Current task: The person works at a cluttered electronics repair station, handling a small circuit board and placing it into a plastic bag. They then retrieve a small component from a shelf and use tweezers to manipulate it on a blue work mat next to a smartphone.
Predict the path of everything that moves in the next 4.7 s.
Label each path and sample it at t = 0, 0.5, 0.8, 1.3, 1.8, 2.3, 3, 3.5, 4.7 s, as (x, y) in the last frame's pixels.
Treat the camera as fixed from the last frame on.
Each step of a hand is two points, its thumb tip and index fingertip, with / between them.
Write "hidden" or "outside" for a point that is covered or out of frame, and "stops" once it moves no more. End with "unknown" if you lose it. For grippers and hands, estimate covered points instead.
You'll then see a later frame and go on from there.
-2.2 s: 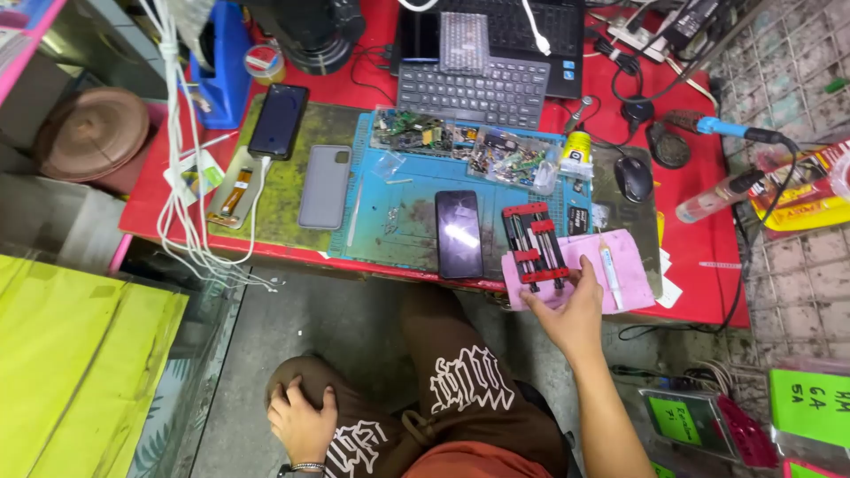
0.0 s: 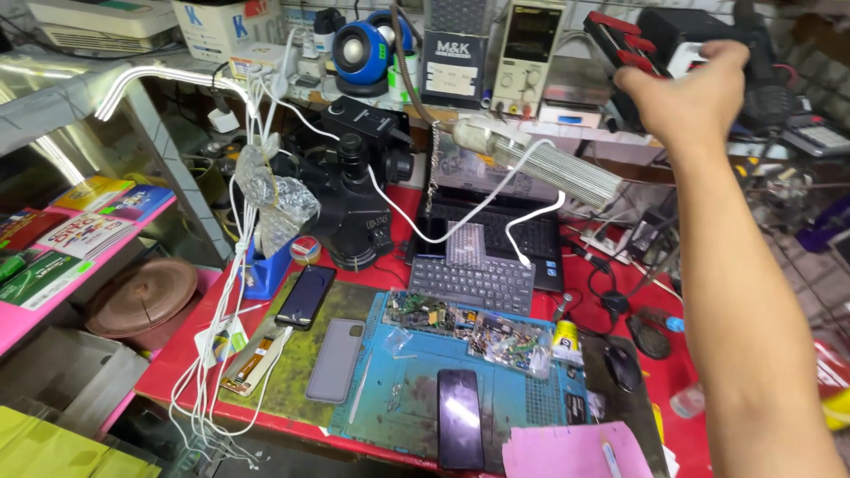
clear bag of green circuit boards: (425, 315) (425, 315) (425, 315) (425, 315) (425, 315) (436, 317) (436, 319) (445, 357) (562, 407)
clear plastic parts box with lid: (510, 344) (510, 344) (510, 344) (510, 344) (510, 344) (510, 344) (510, 344) (510, 344) (502, 359)

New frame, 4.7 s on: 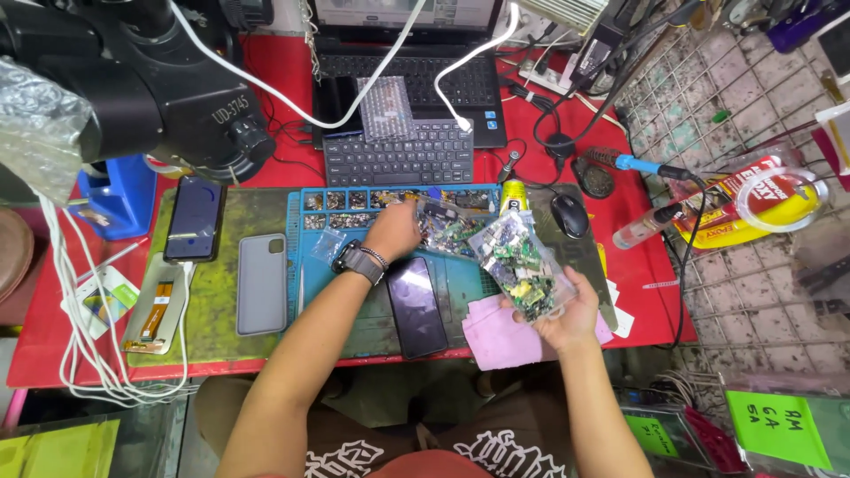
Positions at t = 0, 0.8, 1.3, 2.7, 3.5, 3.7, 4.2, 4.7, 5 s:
clear bag of green circuit boards: (521, 268) (469, 229) (461, 243) (469, 250) (464, 249) (464, 247) (464, 252) (473, 254) (478, 248)
clear plastic parts box with lid: (452, 228) (473, 226) (466, 231) (467, 234) (477, 231) (472, 231) (483, 237) (496, 244) (493, 241)
left hand: (414, 223)/(413, 217) (454, 263)/(435, 217) (451, 261)/(430, 215) (446, 253)/(451, 228) (431, 243)/(432, 241) (423, 246)/(424, 243) (433, 242)/(434, 241) (453, 258)/(454, 251) (484, 285)/(479, 275)
right hand: (566, 262)/(524, 264) (504, 204)/(485, 210) (491, 223)/(483, 215) (499, 238)/(485, 219) (514, 243)/(504, 221) (504, 244)/(497, 222) (521, 254)/(518, 231) (533, 266)/(529, 243) (530, 268)/(527, 245)

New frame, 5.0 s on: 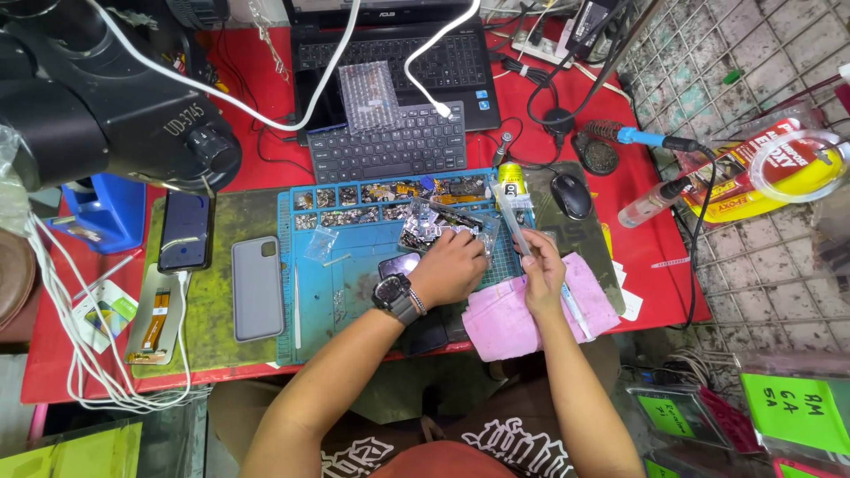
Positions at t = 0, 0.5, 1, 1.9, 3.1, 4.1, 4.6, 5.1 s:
clear plastic parts box with lid: (486, 231) (484, 232) (484, 233) (482, 234) (474, 230) (440, 231) stops
left hand: (480, 277)/(474, 267) (477, 272)/(477, 269) (438, 230)/(436, 224) (468, 271)/(471, 258) (440, 235)/(434, 233) (410, 241)/(412, 223) (412, 242)/(413, 223) (436, 270)/(435, 225)
right hand: (526, 257)/(522, 233) (525, 257)/(522, 234) (523, 257)/(521, 234) (512, 265)/(519, 234) (486, 271)/(498, 227) (469, 268)/(451, 230) stops

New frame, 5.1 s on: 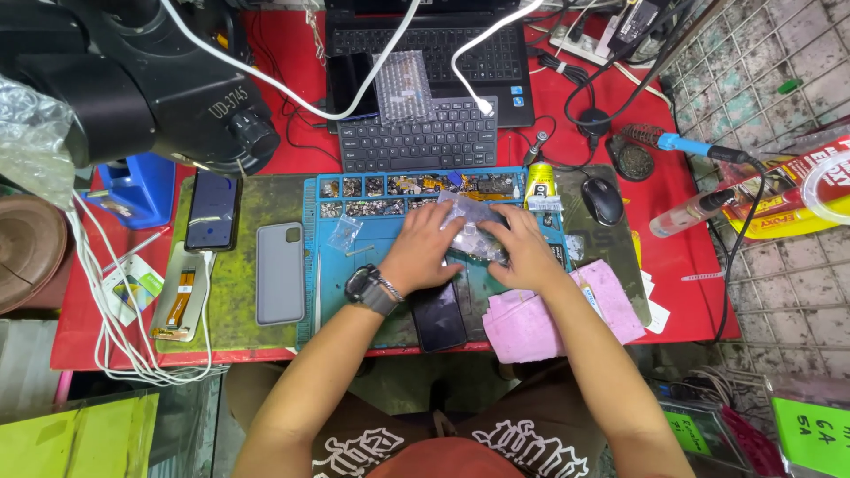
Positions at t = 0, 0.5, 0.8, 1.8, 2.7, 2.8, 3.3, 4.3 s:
clear plastic parts box with lid: (473, 230) (482, 231) (483, 237) (491, 238) (492, 236) (491, 236) (490, 236) (497, 228)
left hand: (460, 267)/(462, 221) (477, 262)/(490, 219) (472, 267)/(487, 213) (470, 265)/(493, 211) (469, 264)/(491, 210) (472, 265)/(491, 209) (476, 274)/(491, 204) (479, 259)/(492, 197)
right hand: (494, 264)/(480, 227) (485, 265)/(486, 229) (483, 265)/(482, 230) (499, 273)/(507, 224) (501, 272)/(519, 220) (499, 274)/(515, 222) (498, 272)/(502, 234) (516, 252)/(520, 237)

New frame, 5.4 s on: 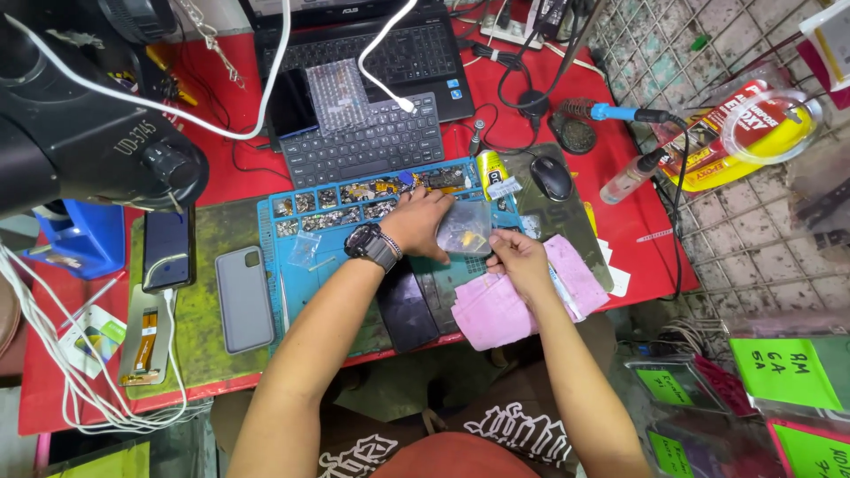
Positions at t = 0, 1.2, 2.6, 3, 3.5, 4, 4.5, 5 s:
clear plastic parts box with lid: (464, 227) (458, 236) (432, 237) (432, 237) (433, 239) (445, 240) (446, 237) (376, 248)
left hand: (450, 265)/(453, 199) (444, 267)/(450, 208) (396, 269)/(400, 202) (392, 268)/(398, 205) (392, 268)/(399, 202) (435, 273)/(435, 210) (430, 266)/(432, 213) (384, 265)/(389, 229)
right hand: (492, 241)/(493, 233) (476, 231)/(482, 210) (480, 237)/(483, 213) (480, 237)/(482, 216) (478, 239)/(482, 210) (470, 260)/(480, 214) (493, 232)/(498, 207) (496, 230)/(494, 216)

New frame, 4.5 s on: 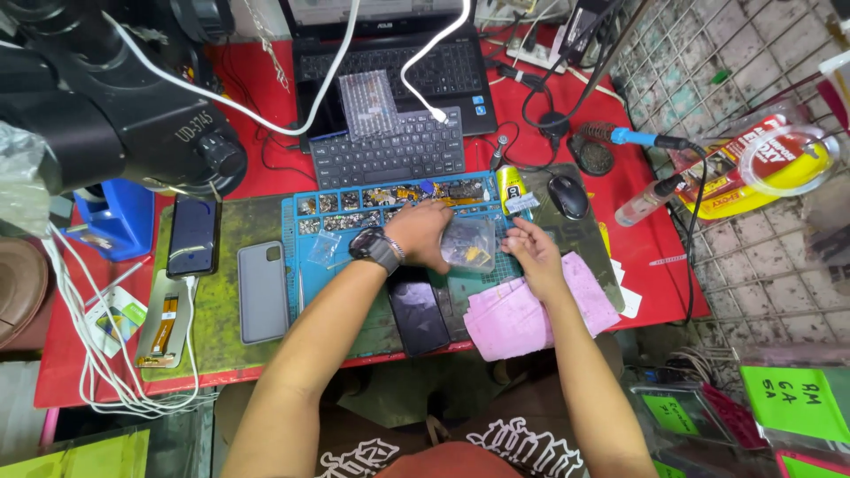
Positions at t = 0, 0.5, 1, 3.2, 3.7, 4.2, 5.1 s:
clear plastic parts box with lid: (464, 244) (397, 249) (241, 313) outside hidden hidden hidden
left hand: (447, 271)/(451, 220) (405, 265)/(409, 232) (240, 299)/(252, 301) outside (15, 90)/(35, 88) outside (292, 281)/(291, 273)

